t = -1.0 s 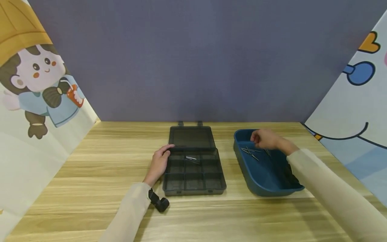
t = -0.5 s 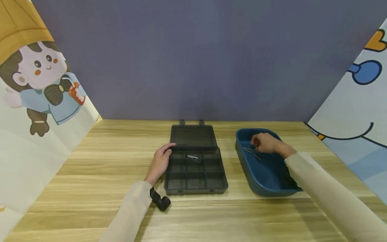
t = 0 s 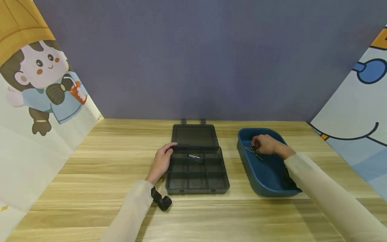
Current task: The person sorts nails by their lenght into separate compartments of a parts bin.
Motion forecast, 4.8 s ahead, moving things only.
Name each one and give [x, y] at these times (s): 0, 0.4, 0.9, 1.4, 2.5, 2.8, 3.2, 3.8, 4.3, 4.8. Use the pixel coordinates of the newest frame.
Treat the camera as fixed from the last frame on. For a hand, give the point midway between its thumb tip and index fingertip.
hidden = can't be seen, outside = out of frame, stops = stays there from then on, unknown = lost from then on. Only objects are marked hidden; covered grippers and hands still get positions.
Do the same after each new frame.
short silver nail: [257, 150] [257, 150] [256, 150] [256, 151] [251, 135] [242, 135] [229, 136] [212, 140] [197, 145] [192, 149]
right hand: [258, 150] [258, 151] [260, 151] [261, 151] [254, 135] [246, 135] [232, 137] [216, 140] [201, 145] [196, 149]

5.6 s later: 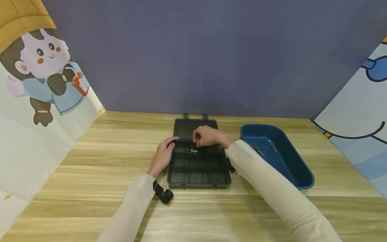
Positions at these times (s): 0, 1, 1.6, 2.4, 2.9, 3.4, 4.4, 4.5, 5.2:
right hand: [198, 145] [205, 140] [248, 129] [261, 141] [261, 146] [258, 147] [257, 147] [257, 147] [260, 148]

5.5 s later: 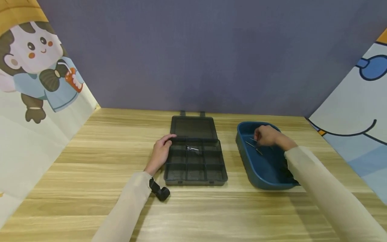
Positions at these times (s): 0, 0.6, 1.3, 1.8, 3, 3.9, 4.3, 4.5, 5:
short silver nail: [253, 141] [259, 139] [262, 136] [255, 132] [224, 131] [200, 135] [194, 138] [192, 139] [190, 143]
right hand: [261, 143] [267, 141] [269, 139] [262, 134] [230, 132] [206, 136] [199, 139] [198, 140] [196, 144]

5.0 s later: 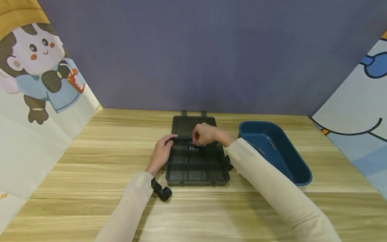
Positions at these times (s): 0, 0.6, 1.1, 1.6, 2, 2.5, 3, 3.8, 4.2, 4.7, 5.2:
right hand: [197, 144] [198, 144] [212, 137] [241, 130] [258, 133] [268, 143] [269, 144] [265, 149] [263, 151] stops

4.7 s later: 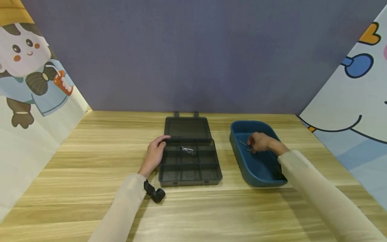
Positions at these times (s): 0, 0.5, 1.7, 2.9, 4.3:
silver nail: hidden hidden [255, 149] [254, 144] [236, 143]
right hand: [253, 150] [253, 151] [259, 151] [258, 145] [238, 143]

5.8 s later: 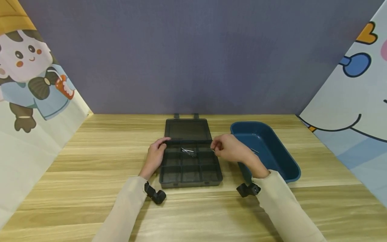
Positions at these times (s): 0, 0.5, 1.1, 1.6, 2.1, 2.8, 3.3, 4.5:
silver nail: [213, 150] [206, 149] [200, 150] [193, 152] [191, 153] [192, 161] hidden hidden
right hand: [216, 152] [210, 151] [205, 152] [198, 153] [194, 154] [192, 155] [202, 153] [256, 144]

